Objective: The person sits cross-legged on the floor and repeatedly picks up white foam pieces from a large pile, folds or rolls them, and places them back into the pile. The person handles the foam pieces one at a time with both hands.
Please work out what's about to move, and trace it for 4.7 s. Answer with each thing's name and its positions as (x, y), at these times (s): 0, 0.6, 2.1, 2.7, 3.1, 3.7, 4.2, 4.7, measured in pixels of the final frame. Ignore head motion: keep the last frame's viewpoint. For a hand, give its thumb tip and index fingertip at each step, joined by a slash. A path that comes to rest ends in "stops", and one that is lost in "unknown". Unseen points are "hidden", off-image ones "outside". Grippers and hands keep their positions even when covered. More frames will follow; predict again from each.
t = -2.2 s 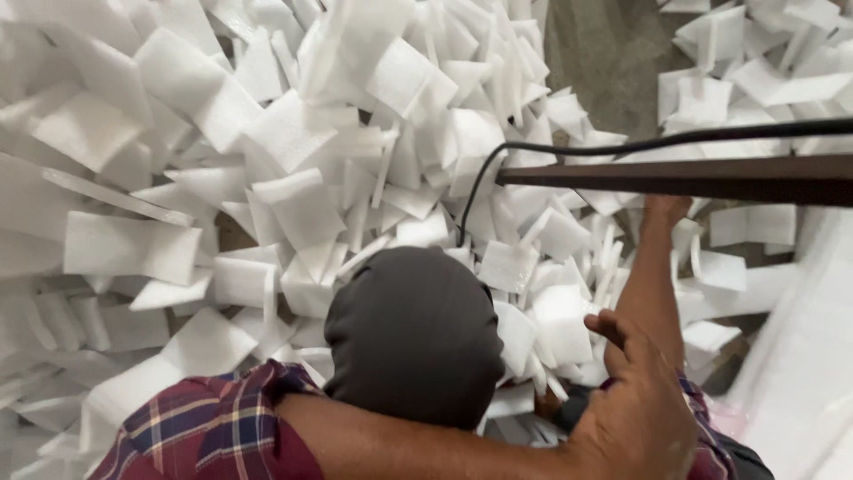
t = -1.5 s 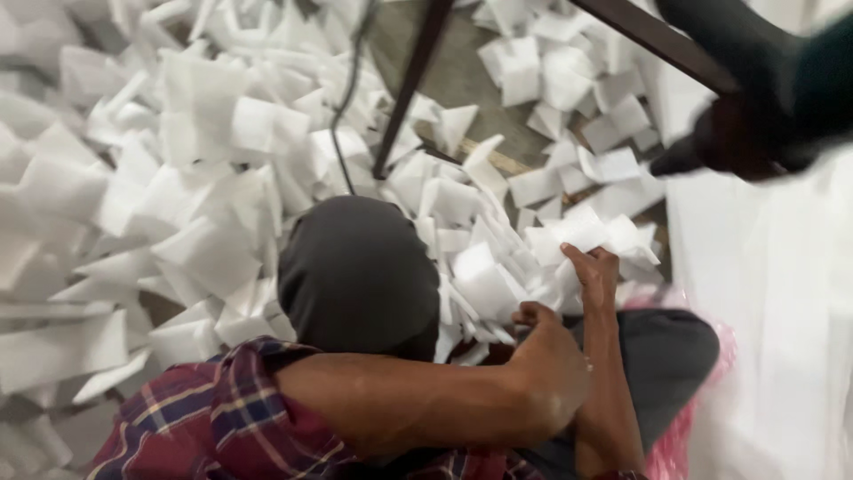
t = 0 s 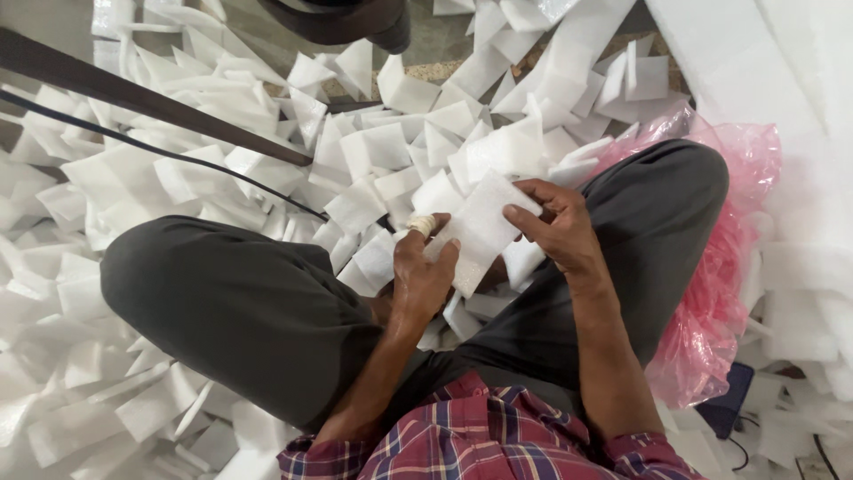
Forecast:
white folded foam corner piece: (482, 227) (390, 68) (481, 118) (654, 115) (677, 120) (670, 134) (659, 139) (647, 129)
left hand: (454, 242)/(446, 219) (330, 212)/(341, 154) (454, 166)/(438, 134) (490, 227)/(479, 210) (497, 203)/(484, 158) (516, 232)/(467, 230) (520, 188)/(533, 180) (566, 293)/(526, 280)
right hand: (510, 206)/(505, 189) (443, 70)/outside (488, 172)/(488, 155) (661, 144)/(669, 125) (691, 141)/(691, 125) (680, 152)/(701, 118) (683, 146)/(694, 123) (666, 143)/(689, 100)

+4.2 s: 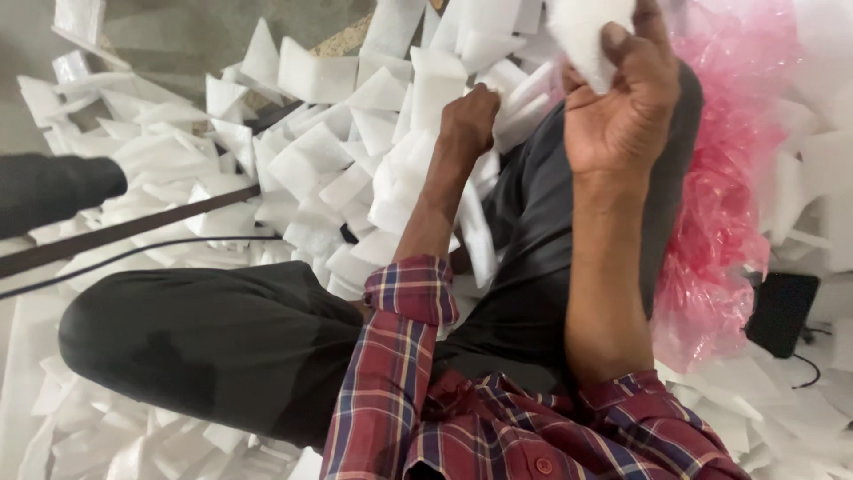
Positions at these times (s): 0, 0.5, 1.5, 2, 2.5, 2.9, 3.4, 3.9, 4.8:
white folded foam corner piece: (589, 33) (562, 29) (453, 248) (431, 259) (411, 268) (408, 273) (403, 268) (389, 272) (311, 209)
flat white foam square: hidden (480, 240) (355, 247) (373, 287) (366, 287) (367, 289) (360, 284) (345, 286) (270, 219)
left hand: (483, 118)/(495, 104) (503, 278)/(461, 270) (369, 248)/(343, 242) (377, 296)/(365, 285) (370, 283)/(350, 274) (369, 293)/(351, 265) (364, 291)/(339, 243) (298, 330)/(326, 235) (188, 296)/(241, 165)
right hand: (621, 34)/outside (592, 41)/outside (465, 245)/(468, 199) (447, 262)/(455, 199) (413, 287)/(426, 211) (412, 282)/(429, 207) (405, 280)/(422, 205) (393, 279)/(407, 201) (310, 218)/(318, 122)

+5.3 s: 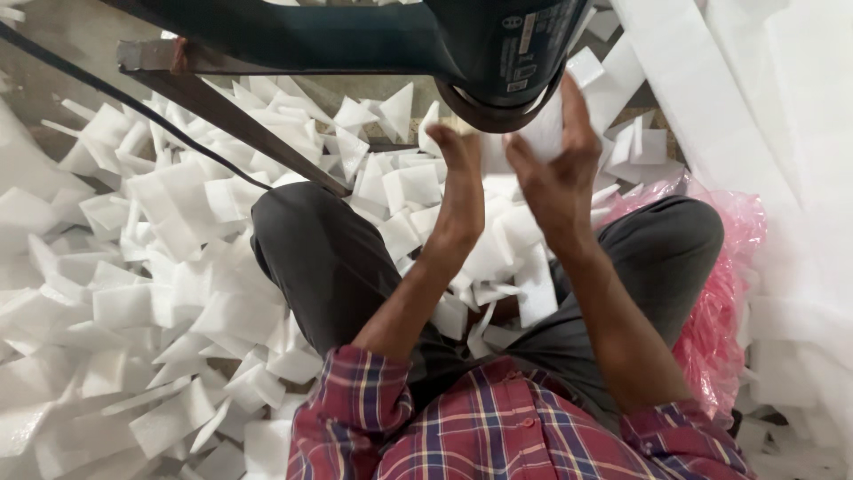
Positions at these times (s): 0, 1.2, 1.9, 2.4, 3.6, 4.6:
white folded foam corner piece: (526, 136) (556, 291) (555, 284) (561, 299) (549, 279) (537, 152)
flat white foam square: hidden (519, 288) (511, 268) (515, 277) (510, 277) (499, 159)
left hand: (430, 138)/(460, 112) (471, 310)/(503, 237) (498, 271)/(502, 239) (521, 306)/(509, 248) (483, 284)/(497, 241) (506, 175)/(479, 137)
right hand: (511, 141)/(551, 66) (565, 303)/(578, 248) (550, 332)/(578, 287) (572, 303)/(599, 253) (548, 265)/(557, 236) (518, 130)/(540, 102)

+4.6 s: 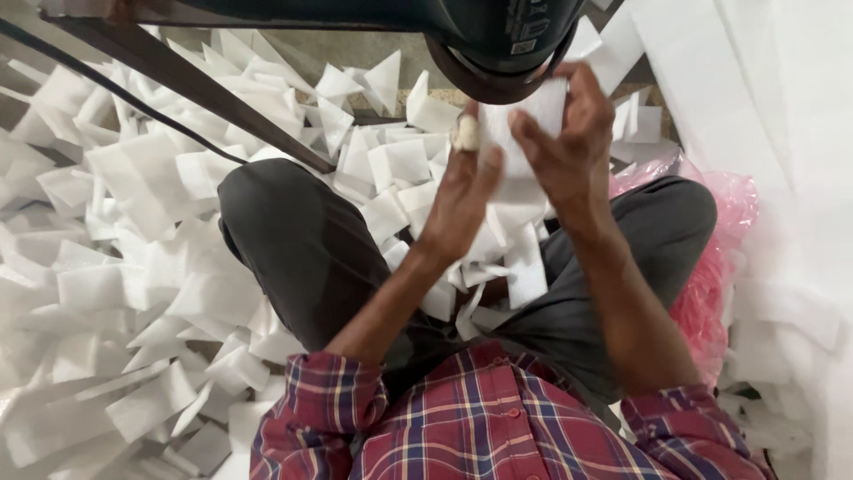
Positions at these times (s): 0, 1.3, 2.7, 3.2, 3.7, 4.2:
white folded foam corner piece: (526, 127) (477, 211) (515, 148) (514, 227) (528, 256) (525, 151)
flat white foam square: (485, 133) (442, 217) (467, 155) (476, 227) (490, 245) (478, 144)
left hand: (492, 151)/(464, 108) (482, 251)/(435, 197) (474, 205)/(446, 157) (470, 224)/(470, 200) (490, 241)/(490, 197) (465, 133)/(472, 97)
right hand: (507, 101)/(532, 70) (504, 214)/(518, 174) (524, 189)/(521, 194) (538, 252)/(542, 250) (545, 222)/(565, 179) (544, 107)/(553, 73)

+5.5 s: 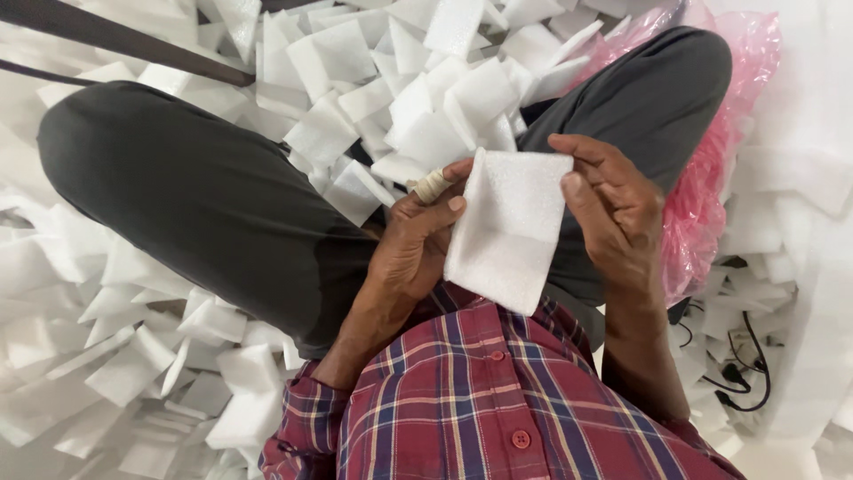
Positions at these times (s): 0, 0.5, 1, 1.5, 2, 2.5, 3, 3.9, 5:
white folded foam corner piece: (512, 227) (510, 174) outside outside (513, 198) hidden hidden hidden hidden
flat white foam square: (467, 220) (468, 162) outside (401, 12) (487, 203) hidden hidden hidden hidden
white folded foam corner piece: hidden hidden hidden hidden hidden hidden (509, 43) (615, 79) (599, 100)
left hand: (462, 203)/(469, 168) (405, 169)/(447, 164) (350, 31)/(399, 41) (373, 43)/(411, 60) (270, 59)/(303, 35) (272, 56)/(297, 37) (408, 71)/(388, 68) (474, 155)/(475, 152) (437, 51)/outside
right hand: (568, 173)/(560, 143) (557, 167)/(582, 119) outside (498, 13)/outside (517, 154)/(503, 136) outside (501, 39)/(511, 19) (642, 83)/(643, 37) (625, 95)/(623, 50)

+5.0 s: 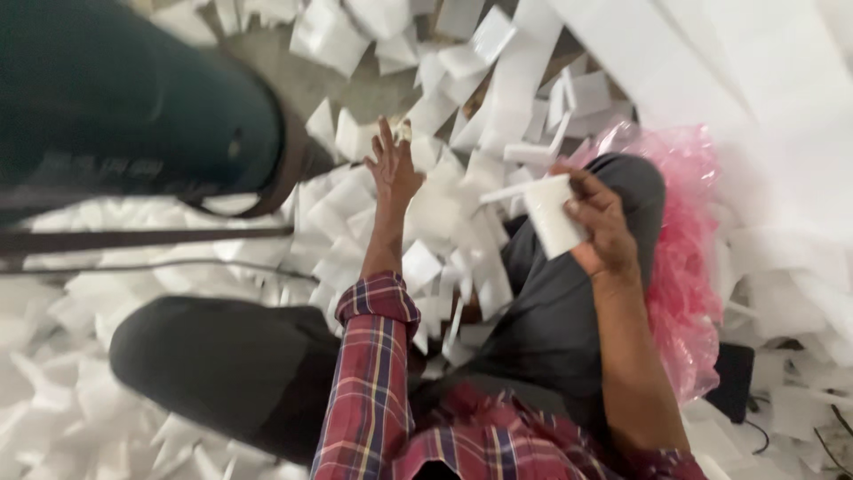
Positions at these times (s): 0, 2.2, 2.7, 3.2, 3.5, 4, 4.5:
white folded foam corner piece: (546, 211) (536, 160) (514, 216) (472, 244) (467, 248) (460, 243) (455, 235)
flat white foam square: hidden hidden (420, 272) (397, 268) (416, 263) (419, 261) (414, 247)
right hand: (567, 205)/(559, 169) (533, 180)/(532, 140) (532, 215)/(528, 180) (485, 242)/(491, 188) (482, 242)/(488, 189) (477, 242)/(489, 185) (472, 233)/(484, 175)

